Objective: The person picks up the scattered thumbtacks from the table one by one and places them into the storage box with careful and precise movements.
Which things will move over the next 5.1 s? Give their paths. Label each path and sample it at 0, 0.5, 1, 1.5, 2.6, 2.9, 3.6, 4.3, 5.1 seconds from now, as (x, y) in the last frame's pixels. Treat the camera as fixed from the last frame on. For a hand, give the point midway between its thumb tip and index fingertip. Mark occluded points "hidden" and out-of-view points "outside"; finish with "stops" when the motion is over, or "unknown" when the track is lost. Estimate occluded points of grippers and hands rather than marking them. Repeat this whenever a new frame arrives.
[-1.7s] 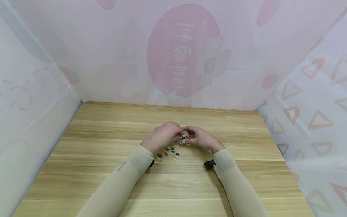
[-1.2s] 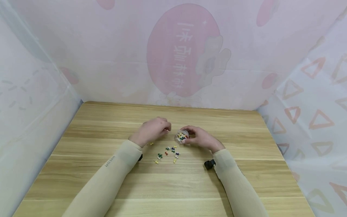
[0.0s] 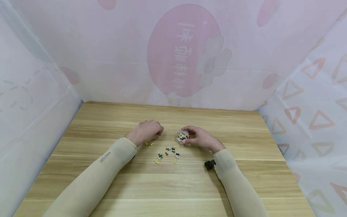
left hand: (154, 136) (160, 134) (168, 134) (174, 136) (168, 138) (166, 144) (162, 150) (167, 144) (174, 134)

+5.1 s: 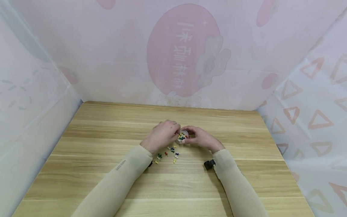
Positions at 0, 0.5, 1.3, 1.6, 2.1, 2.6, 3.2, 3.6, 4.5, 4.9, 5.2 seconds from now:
green thumbtack: (169, 148) (169, 148) hidden hidden hidden (173, 139) hidden hidden hidden hidden hidden
left hand: (173, 134) (173, 134) (166, 147) (166, 149) (166, 148) (171, 138) (177, 135) (177, 135) (171, 146) (168, 148) (167, 149)

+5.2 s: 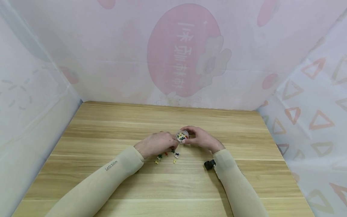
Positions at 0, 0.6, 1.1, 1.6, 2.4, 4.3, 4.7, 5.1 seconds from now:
blue thumbtack: (173, 148) (174, 143) hidden hidden (179, 134) (176, 135) stops
left hand: (167, 149) (171, 145) (174, 134) (176, 131) unknown

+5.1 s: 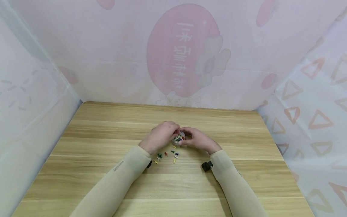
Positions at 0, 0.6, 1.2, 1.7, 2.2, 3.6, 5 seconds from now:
left hand: (174, 134) (166, 134) (149, 141) (150, 142) (158, 140) (174, 136) (166, 153)

